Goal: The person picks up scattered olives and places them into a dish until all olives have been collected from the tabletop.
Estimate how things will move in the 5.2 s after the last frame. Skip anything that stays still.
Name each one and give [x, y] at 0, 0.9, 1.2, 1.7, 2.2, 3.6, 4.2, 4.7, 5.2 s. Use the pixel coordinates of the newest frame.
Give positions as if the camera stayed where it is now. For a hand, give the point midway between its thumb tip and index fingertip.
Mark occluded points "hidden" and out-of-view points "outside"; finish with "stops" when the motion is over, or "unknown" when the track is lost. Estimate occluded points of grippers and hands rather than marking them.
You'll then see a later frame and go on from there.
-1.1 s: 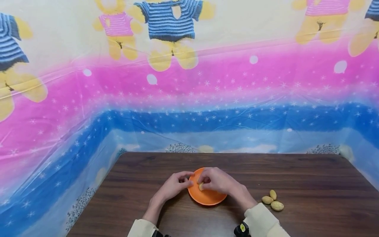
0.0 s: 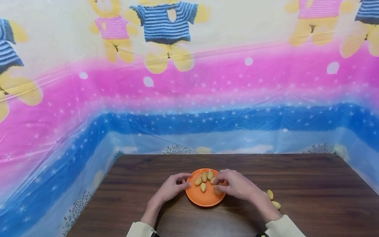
yellow-green olive: [264, 201] [264, 201] [264, 201] [264, 201] [263, 200] [247, 190] [233, 188] [220, 187] [211, 187]
right hand: [210, 183] [233, 185] [238, 187] [246, 191] [249, 192] [238, 187] [224, 185] [213, 184] [204, 184]

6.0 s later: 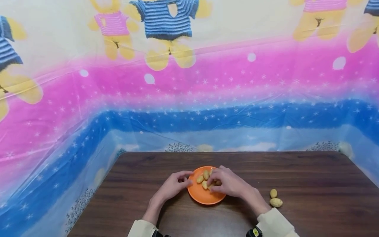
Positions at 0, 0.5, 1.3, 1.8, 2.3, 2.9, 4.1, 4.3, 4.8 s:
yellow-green olive: [273, 193] [273, 193] [273, 193] [273, 193] [273, 193] [275, 193] [271, 191] [268, 188] [257, 188]
right hand: [204, 185] [217, 182] [242, 186] [255, 187] [262, 186] [266, 187] [262, 184] [261, 183] [250, 183]

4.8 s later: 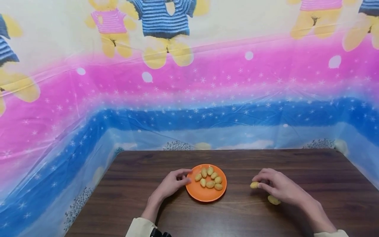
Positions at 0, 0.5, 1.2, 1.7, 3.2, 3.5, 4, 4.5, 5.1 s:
yellow-green olive: [255, 185] [241, 180] [221, 176] [210, 179] [195, 186] stops
right hand: [248, 181] [235, 177] [217, 173] [206, 176] [195, 181] [204, 181] [219, 181] [235, 183] [251, 184]

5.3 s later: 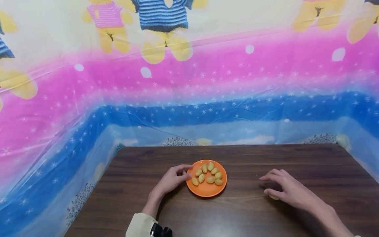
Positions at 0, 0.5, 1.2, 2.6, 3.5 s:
yellow-green olive: [274, 196] [273, 194] [261, 189] [218, 179] [203, 186]
right hand: [254, 182] [258, 189] [249, 185] [209, 178] [196, 183]

